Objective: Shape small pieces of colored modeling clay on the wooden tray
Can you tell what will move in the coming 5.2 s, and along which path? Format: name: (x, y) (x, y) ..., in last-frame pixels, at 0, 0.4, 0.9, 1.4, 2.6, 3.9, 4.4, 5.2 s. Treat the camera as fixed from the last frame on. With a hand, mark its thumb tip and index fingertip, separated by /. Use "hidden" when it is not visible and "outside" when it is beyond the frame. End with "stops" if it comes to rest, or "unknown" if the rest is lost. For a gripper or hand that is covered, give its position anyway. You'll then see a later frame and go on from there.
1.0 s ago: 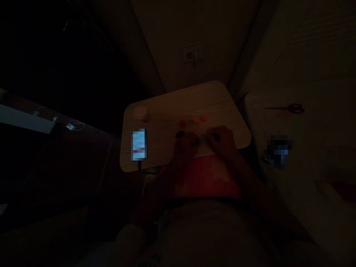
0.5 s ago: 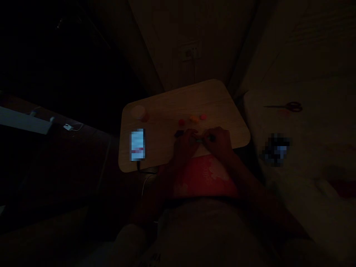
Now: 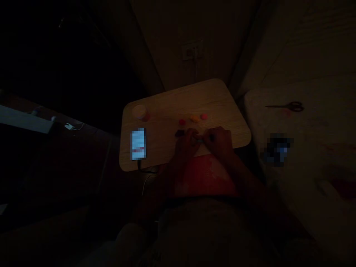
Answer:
small teal sculpting tool: (204, 138) (203, 139) (208, 134) (203, 146) (208, 138) (208, 138) (211, 137) (205, 138)
left hand: (200, 143)/(198, 134) (199, 144)/(198, 134) (200, 143)/(200, 136) (199, 144)/(200, 138) (200, 142)/(202, 140) (197, 142)/(198, 140) (200, 140)/(198, 137) (190, 143)/(201, 137)
right hand: (204, 135)/(206, 139) (203, 136)/(205, 139) (214, 137)/(211, 136) (204, 147)/(204, 151) (212, 143)/(210, 144) (214, 141)/(211, 140) (216, 139)/(213, 138) (207, 140)/(204, 143)

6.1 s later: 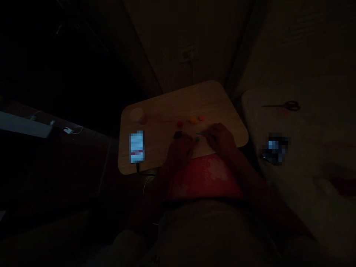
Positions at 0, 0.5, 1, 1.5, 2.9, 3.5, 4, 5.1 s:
small teal sculpting tool: (202, 133) (205, 138) (203, 142) (209, 136) (206, 142) (206, 142) (204, 140) (206, 138)
left hand: (192, 148)/(197, 143) (191, 150)/(199, 142) (191, 151)/(201, 141) (201, 144)/(195, 137) (195, 146)/(201, 144) (192, 148)/(201, 143) (192, 146)/(195, 145) (198, 144)/(196, 139)
right hand: (206, 135)/(202, 134) (207, 142)/(203, 140) (205, 145)/(201, 144) (215, 137)/(211, 136) (208, 147)/(205, 147) (212, 144)/(209, 143) (207, 138)/(207, 137) (209, 133)/(212, 136)

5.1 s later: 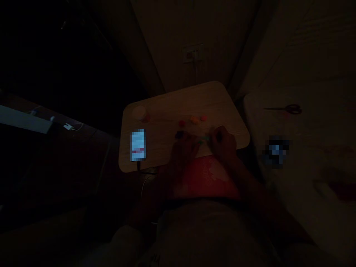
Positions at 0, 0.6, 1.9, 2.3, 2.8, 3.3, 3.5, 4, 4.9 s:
right hand: (211, 133)/(213, 136) (209, 136)/(207, 136) (200, 144)/(199, 144) (199, 140)/(200, 146) (198, 145)/(199, 146) (198, 146)/(200, 147) (199, 145)/(201, 147) (200, 144)/(201, 145) (203, 140)/(203, 142)

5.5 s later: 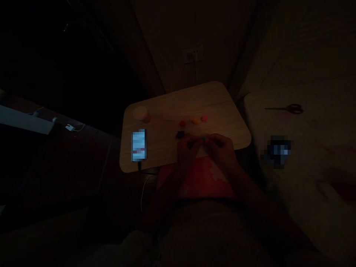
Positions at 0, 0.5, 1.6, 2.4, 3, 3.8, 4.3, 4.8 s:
left hand: (202, 140)/(199, 142) (204, 143)/(200, 145) (210, 153)/(210, 150) (207, 149)/(208, 139) (204, 146)/(204, 138) (200, 140)/(198, 144) (204, 140)/(200, 140) (205, 141)/(201, 140)
right hand: (204, 140)/(206, 141) (204, 142)/(205, 142) (203, 152)/(207, 152) (201, 144)/(206, 148) (200, 145)/(199, 145) (202, 144)/(204, 143) (206, 142)/(207, 139) (206, 142)/(209, 141)

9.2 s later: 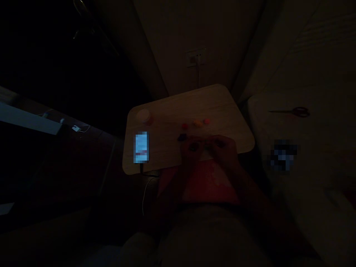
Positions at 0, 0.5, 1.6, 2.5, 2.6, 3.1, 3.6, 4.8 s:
left hand: (204, 142)/(203, 142) (203, 143)/(200, 143) (204, 143)/(202, 144) (206, 144)/(205, 145) (206, 144)/(205, 144) (207, 145)/(207, 145) (208, 146)/(209, 147) (207, 146)/(206, 146)

